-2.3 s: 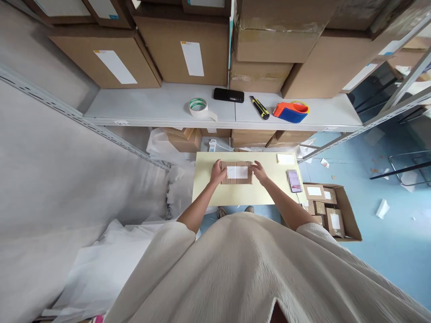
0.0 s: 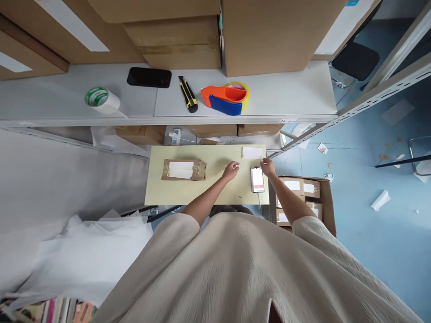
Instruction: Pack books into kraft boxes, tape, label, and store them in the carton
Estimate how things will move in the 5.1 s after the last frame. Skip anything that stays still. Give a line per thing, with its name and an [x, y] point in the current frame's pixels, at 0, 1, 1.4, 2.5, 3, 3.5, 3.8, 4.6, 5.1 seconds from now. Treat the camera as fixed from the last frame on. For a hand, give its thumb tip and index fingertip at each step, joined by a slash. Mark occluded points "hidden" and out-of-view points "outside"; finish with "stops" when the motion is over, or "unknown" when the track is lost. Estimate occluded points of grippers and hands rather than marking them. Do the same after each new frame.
white adhesive label: [252, 153] [252, 151] [252, 152] [236, 150] [234, 153] [228, 152] [233, 153] [173, 165] [155, 181]
left hand: [238, 168]/[240, 164] [246, 157]/[243, 153] [244, 158]/[244, 155] [229, 146]/[229, 150] [226, 149]/[228, 152] [220, 151]/[224, 153] [224, 153]/[227, 156] [181, 177]/[184, 167] [149, 190]/[159, 184]
right hand: [260, 161]/[261, 159] [259, 155]/[259, 156] [261, 154]/[261, 154] [247, 159]/[246, 147] [247, 161]/[243, 146] [246, 163]/[243, 149] [245, 162]/[245, 153] [171, 177]/[181, 175] [144, 192]/[155, 190]

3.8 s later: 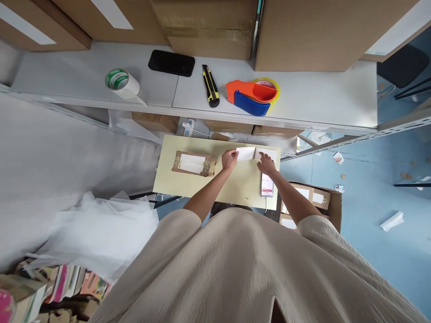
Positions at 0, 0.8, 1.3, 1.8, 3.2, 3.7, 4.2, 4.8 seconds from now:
white adhesive label: [246, 153] [186, 160] [167, 174] [163, 176] [147, 178] [134, 180] [106, 193] [140, 175]
white label backing paper: hidden hidden hidden hidden [123, 180] [97, 195] hidden hidden
left hand: [237, 152]/[239, 155] [192, 173]/[197, 164] [160, 182]/[171, 177] [152, 183]/[162, 179] [110, 176]/[112, 184] [84, 196]/[89, 199] [92, 193]/[101, 196] [124, 175]/[135, 176]
right hand: [257, 163]/[258, 153] [184, 174]/[193, 171] [156, 184]/[165, 182] [151, 185]/[162, 182] [146, 174]/[159, 172] [133, 178]/[138, 178] [111, 197]/[115, 190] [146, 173]/[147, 174]

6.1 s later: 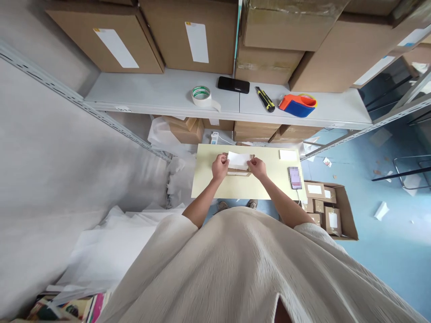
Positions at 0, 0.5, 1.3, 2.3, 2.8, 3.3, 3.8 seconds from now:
small taped kraft box: [238, 167] [238, 167] [238, 167] [238, 164] [246, 161] [319, 186] [356, 223]
white adhesive label: [238, 160] [238, 162] [238, 162] [238, 162] [245, 159] [310, 180] [345, 219]
left hand: [227, 161]/[227, 158] [227, 164]/[228, 162] [232, 176]/[236, 161] [224, 172]/[222, 160] [232, 171]/[228, 155] [291, 188]/[295, 171] [327, 220]/[334, 206]
right hand: [248, 162]/[250, 164] [248, 165]/[248, 168] [242, 177]/[237, 161] [251, 169]/[254, 163] [257, 170]/[257, 171] [321, 200]/[320, 192] [349, 237]/[348, 232]

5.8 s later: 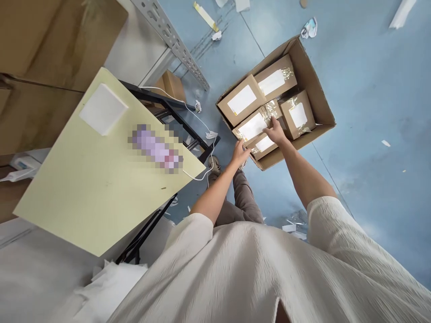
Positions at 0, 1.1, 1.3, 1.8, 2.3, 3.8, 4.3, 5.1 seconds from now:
left hand: [249, 150]/[245, 137] [245, 143]/[241, 132] [249, 150]/[247, 136] [247, 153]/[246, 141] [234, 174]/[243, 159] [141, 276]/[129, 265] [144, 306]/[132, 300] [172, 312]/[166, 309]
right hand: [260, 127]/[266, 114] [261, 127]/[268, 116] [259, 130]/[266, 117] [260, 134]/[268, 120] [279, 158]/[279, 151] [131, 265]/[142, 247] [116, 310]/[125, 294] outside/[156, 320]

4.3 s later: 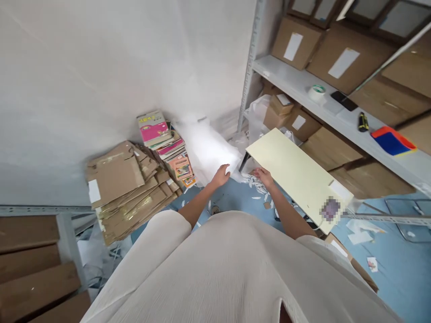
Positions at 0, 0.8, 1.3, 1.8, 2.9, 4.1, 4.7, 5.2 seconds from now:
small orange picture book: [181, 168] [183, 168] [183, 167] [185, 165] [269, 162] [288, 168] stops
left hand: [229, 173]/[231, 164] [182, 181]/[182, 174] [181, 178]/[179, 176] unknown
right hand: [255, 167]/[255, 170] [188, 170]/[189, 170] [188, 173]/[189, 173] [188, 170]/[189, 169] [275, 169]/[275, 171] [291, 175]/[289, 175] [291, 172]/[289, 173] unknown

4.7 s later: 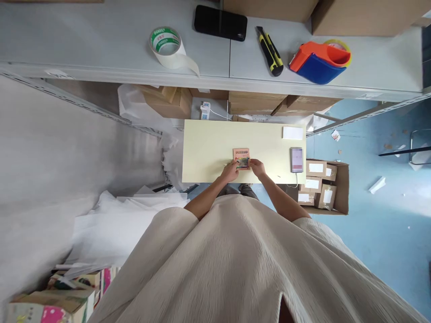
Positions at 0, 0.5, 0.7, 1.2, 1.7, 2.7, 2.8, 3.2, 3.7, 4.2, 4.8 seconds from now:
small orange picture book: [241, 159] [244, 158] [245, 157] [233, 157] [232, 158] [233, 159] [234, 159] [229, 157] [221, 158] [221, 157] [209, 143]
left hand: [239, 171]/[241, 166] [241, 171]/[243, 163] [246, 166]/[247, 160] [229, 164]/[227, 154] [228, 169]/[232, 163] [232, 171]/[234, 162] [233, 170]/[236, 162] [227, 163]/[229, 156] [218, 166]/[217, 157] [218, 177]/[222, 168] [211, 168]/[207, 152]

